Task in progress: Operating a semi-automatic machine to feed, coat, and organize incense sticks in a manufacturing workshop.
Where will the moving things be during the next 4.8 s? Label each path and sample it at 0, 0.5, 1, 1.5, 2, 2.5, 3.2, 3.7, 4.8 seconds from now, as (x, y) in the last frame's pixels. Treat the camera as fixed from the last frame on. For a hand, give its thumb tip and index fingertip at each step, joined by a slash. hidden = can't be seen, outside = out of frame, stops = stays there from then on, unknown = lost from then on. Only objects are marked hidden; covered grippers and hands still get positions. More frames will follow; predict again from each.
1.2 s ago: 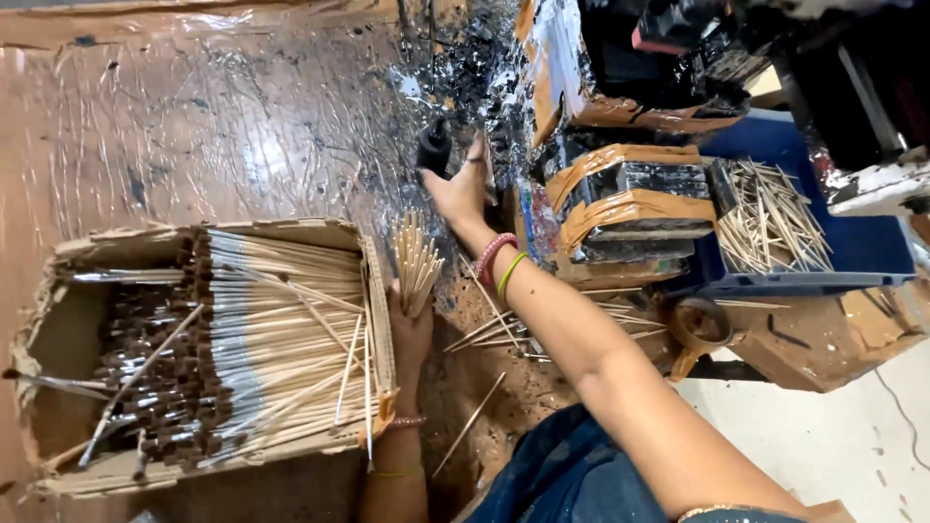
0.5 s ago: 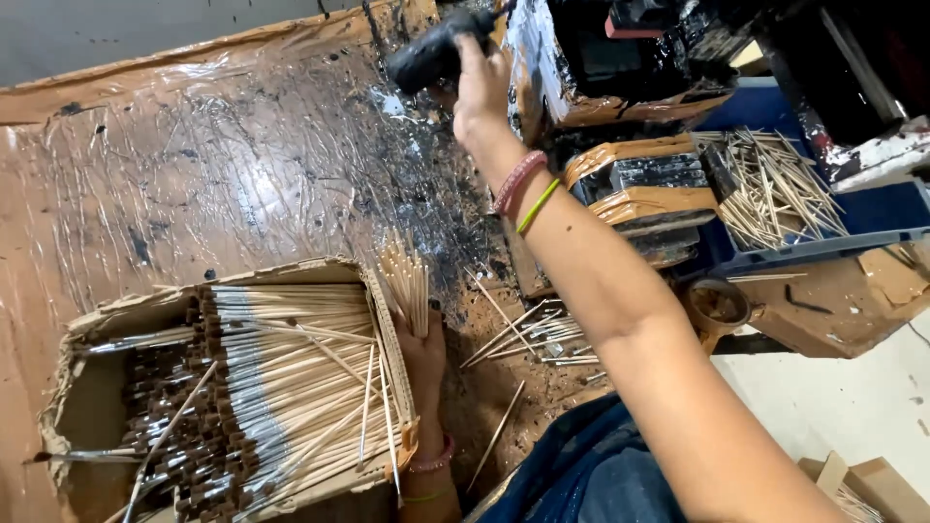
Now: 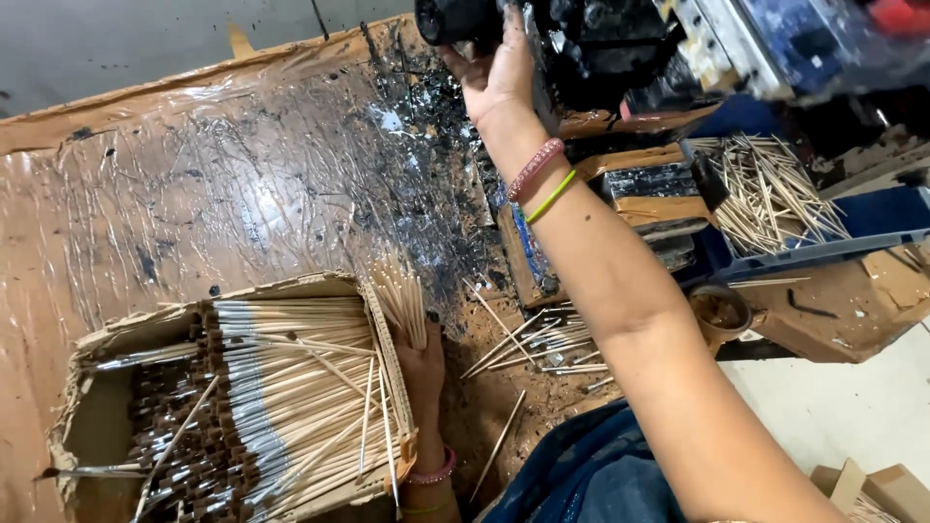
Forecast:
black squeeze bottle: (462, 17) (485, 12) (495, 13) (493, 14) (494, 12) (493, 22) (529, 137) (551, 135) (586, 142)
bundle of thin wooden sticks: (403, 301) (401, 303) (403, 302) (405, 302) (405, 300) (409, 302) (421, 301) stops
left hand: (432, 322)/(426, 317) (433, 326)/(430, 322) (436, 326)/(434, 325) (437, 326)/(435, 325) (439, 326)/(437, 326) (443, 325)/(437, 318) (451, 323)/(443, 321) stops
right hand: (511, 8)/(485, 6) (533, 2)/outside (537, 6)/outside (533, 8)/outside (534, 8)/outside (537, 23)/(515, 10) (553, 120)/(542, 109) (581, 124)/(560, 119) (619, 134)/(586, 111)

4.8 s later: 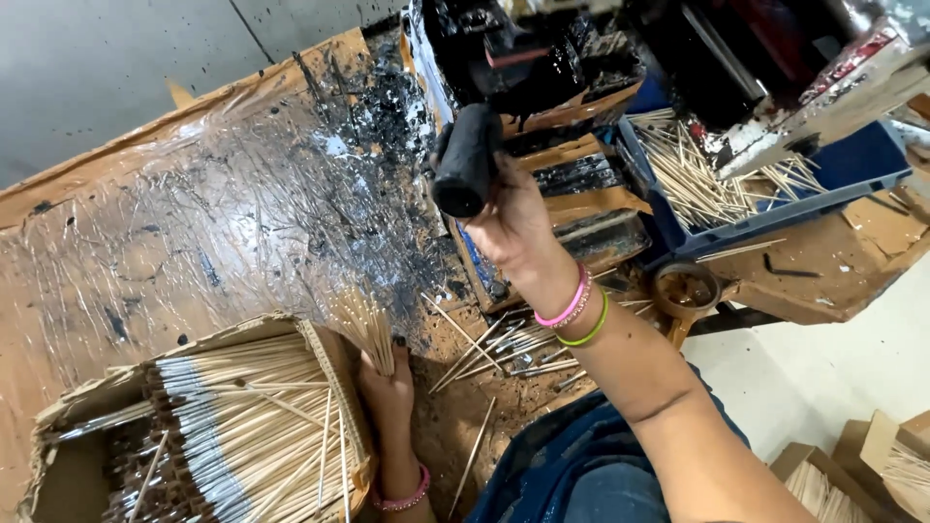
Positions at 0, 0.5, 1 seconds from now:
black squeeze bottle: (466, 158) (380, 246) (389, 280)
right hand: (497, 145)/(467, 124) (378, 255)/(377, 206) (400, 299)/(408, 237)

